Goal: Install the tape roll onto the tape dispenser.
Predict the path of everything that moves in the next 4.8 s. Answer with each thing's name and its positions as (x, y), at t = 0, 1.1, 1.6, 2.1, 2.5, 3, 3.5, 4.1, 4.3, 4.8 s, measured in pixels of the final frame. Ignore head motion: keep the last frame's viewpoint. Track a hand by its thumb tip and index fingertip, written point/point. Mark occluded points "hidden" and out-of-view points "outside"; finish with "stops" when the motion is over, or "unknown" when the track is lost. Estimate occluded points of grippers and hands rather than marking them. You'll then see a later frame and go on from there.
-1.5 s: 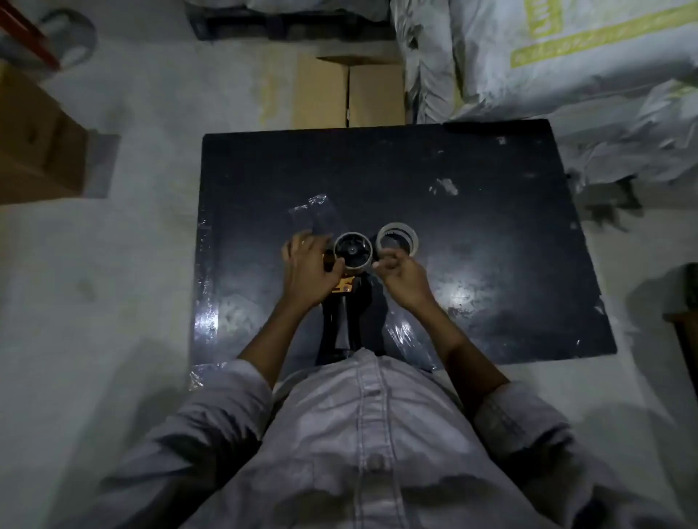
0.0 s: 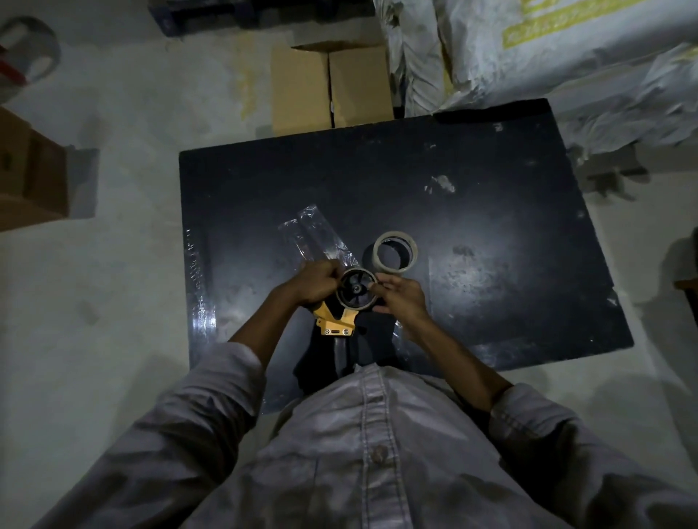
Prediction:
empty cardboard tape core: (357, 288) (363, 291) (365, 291) (379, 286) (393, 244) (457, 282) (458, 299) stops
roll of clear tape: (395, 252) (395, 252) (395, 252) (395, 252) (395, 252) (395, 252) (393, 250) (391, 242) (390, 254) (371, 252)
left hand: (336, 280)/(336, 282) (360, 287)/(347, 278) (364, 291)/(349, 276) (368, 274)/(355, 271) (371, 232)/(367, 235) (353, 242)/(355, 241) (331, 252)/(332, 256) (357, 245)/(354, 237) (368, 254)/(361, 241) (345, 239)/(353, 238)
right hand: (371, 281)/(376, 274) (366, 289)/(380, 280) (369, 291)/(383, 280) (378, 278)/(389, 269) (380, 274)/(405, 224) (434, 294)/(471, 268) (370, 256)/(418, 216) (372, 260)/(410, 207) (370, 277)/(406, 217) (391, 274)/(400, 237)

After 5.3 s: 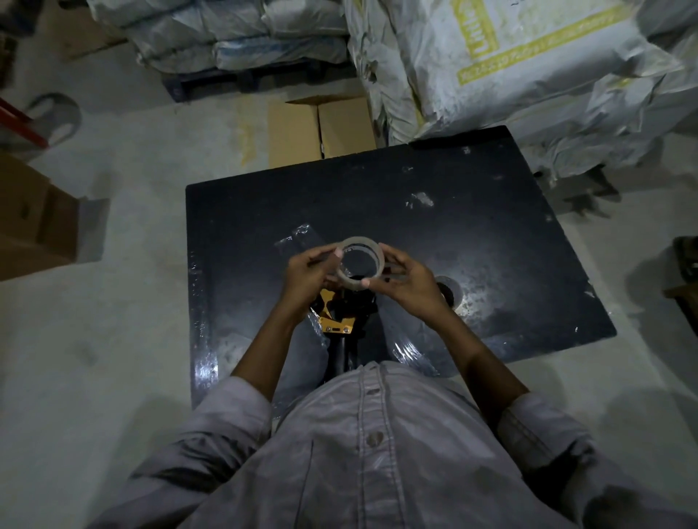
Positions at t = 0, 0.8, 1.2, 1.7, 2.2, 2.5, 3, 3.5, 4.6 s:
roll of clear tape: (359, 262) (357, 282) (363, 287) stops
left hand: (338, 251)/(339, 244) (343, 268)/(341, 264) (348, 271)/(345, 270) (348, 269)/(346, 268) (348, 286)/(342, 293) (344, 287)/(344, 286) (340, 280)/(342, 279) (340, 287)/(345, 292) (341, 276)/(341, 280)
right hand: (370, 282)/(379, 245) (357, 308)/(374, 262) (352, 306)/(375, 273) (355, 309)/(379, 276) (352, 309)/(371, 256) (353, 312)/(375, 268) (344, 302)/(372, 277) (348, 307)/(374, 273) (357, 309)/(363, 263)

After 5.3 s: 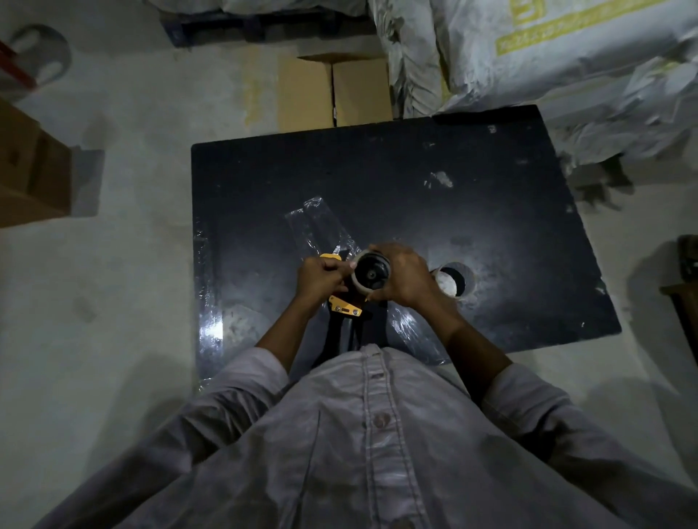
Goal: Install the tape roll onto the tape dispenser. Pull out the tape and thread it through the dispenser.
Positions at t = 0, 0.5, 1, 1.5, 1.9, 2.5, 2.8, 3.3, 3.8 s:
yellow and black tape dispenser: (345, 304) (345, 306) (347, 307) (347, 305) (345, 300) (347, 303) (346, 303) (342, 291) (328, 241)
roll of clear tape: (372, 272) (366, 273) (369, 276) (371, 274) (372, 274) (372, 277) (373, 277) (369, 256) (363, 194)
left hand: (352, 262)/(350, 265) (347, 271)/(348, 274) (350, 269)/(353, 278) (351, 265)/(353, 277) (335, 248)/(334, 248) (345, 279)/(331, 291) (382, 341)/(356, 334) (358, 299)/(345, 322) (348, 252)/(343, 261)
right hand: (368, 298)/(373, 245) (365, 298)/(372, 249) (365, 298)/(376, 253) (367, 301)/(377, 247) (373, 292)/(399, 248) (375, 274)/(382, 259) (376, 272)/(385, 257) (385, 258)/(393, 234) (367, 251)/(391, 198)

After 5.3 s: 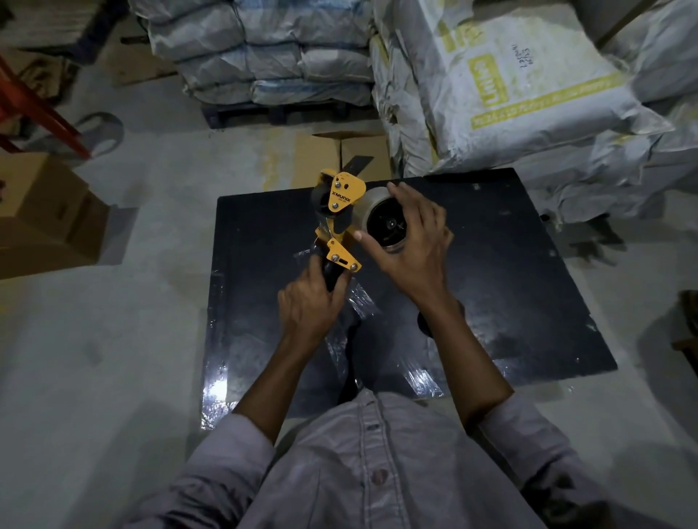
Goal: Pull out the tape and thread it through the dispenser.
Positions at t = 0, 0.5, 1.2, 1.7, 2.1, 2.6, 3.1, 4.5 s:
yellow and black tape dispenser: (339, 250) (340, 244) (345, 250) (351, 260) (345, 261) (347, 325) (350, 335) (353, 338)
roll of clear tape: (383, 219) (379, 217) (373, 234) (377, 248) (376, 251) (378, 315) (380, 322) (382, 325)
left hand: (346, 264)/(320, 256) (350, 262)/(320, 254) (357, 271)/(324, 260) (366, 277)/(337, 270) (365, 279)/(338, 286) (357, 349)/(345, 352) (354, 318)/(343, 306) (359, 322)/(360, 317)
right hand: (359, 228)/(395, 182) (363, 219)/(379, 192) (369, 222)/(373, 216) (378, 232)/(382, 230) (364, 256)/(368, 249) (368, 330)/(366, 305) (377, 342)/(372, 303) (385, 345)/(373, 301)

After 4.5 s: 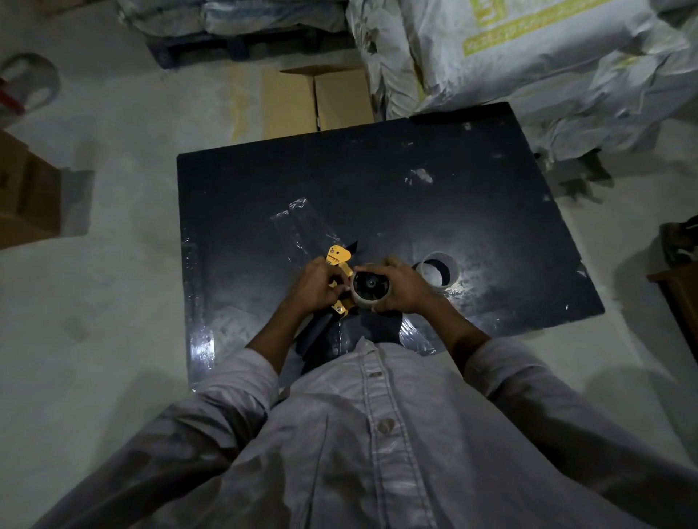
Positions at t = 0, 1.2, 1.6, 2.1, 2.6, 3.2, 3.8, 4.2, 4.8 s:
left hand: (346, 285)/(347, 279) (348, 295)/(336, 285) (353, 290)/(346, 281) (347, 283)/(333, 290) (325, 271)/(328, 273) (324, 283)/(327, 271) (323, 279)/(320, 267) (350, 281)/(346, 267) (348, 283)/(344, 278)
right hand: (375, 307)/(360, 262) (372, 308)/(360, 259) (371, 307)/(359, 259) (367, 305)/(365, 258) (363, 303)/(370, 256) (340, 301)/(351, 287) (341, 311)/(350, 294) (340, 317)/(361, 325) (314, 324)/(335, 340)

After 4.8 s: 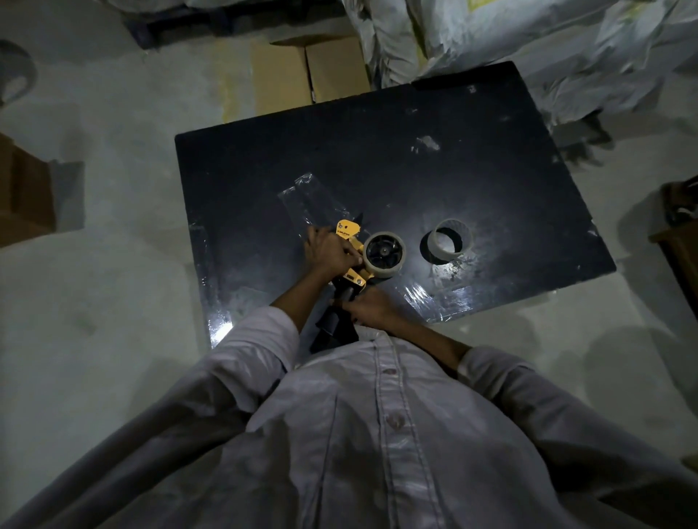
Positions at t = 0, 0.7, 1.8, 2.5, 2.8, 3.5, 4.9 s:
yellow and black tape dispenser: (353, 275) (355, 261) (351, 262) (347, 263) (348, 261) stops
roll of clear tape: (384, 253) (365, 227) (352, 225) (347, 226) (349, 225) (352, 224) (357, 223)
left hand: (361, 256)/(356, 252) (351, 249)/(344, 245) (331, 262)/(324, 262) (298, 285)/(295, 286) (293, 268)/(294, 265) (321, 269)/(304, 250) (320, 262)/(314, 259)
right hand: (330, 299)/(351, 313) (364, 283)/(383, 297) (366, 278)/(391, 279) (365, 276)/(392, 276) (362, 278)/(389, 282) (364, 275)/(390, 281) (367, 276)/(389, 289)

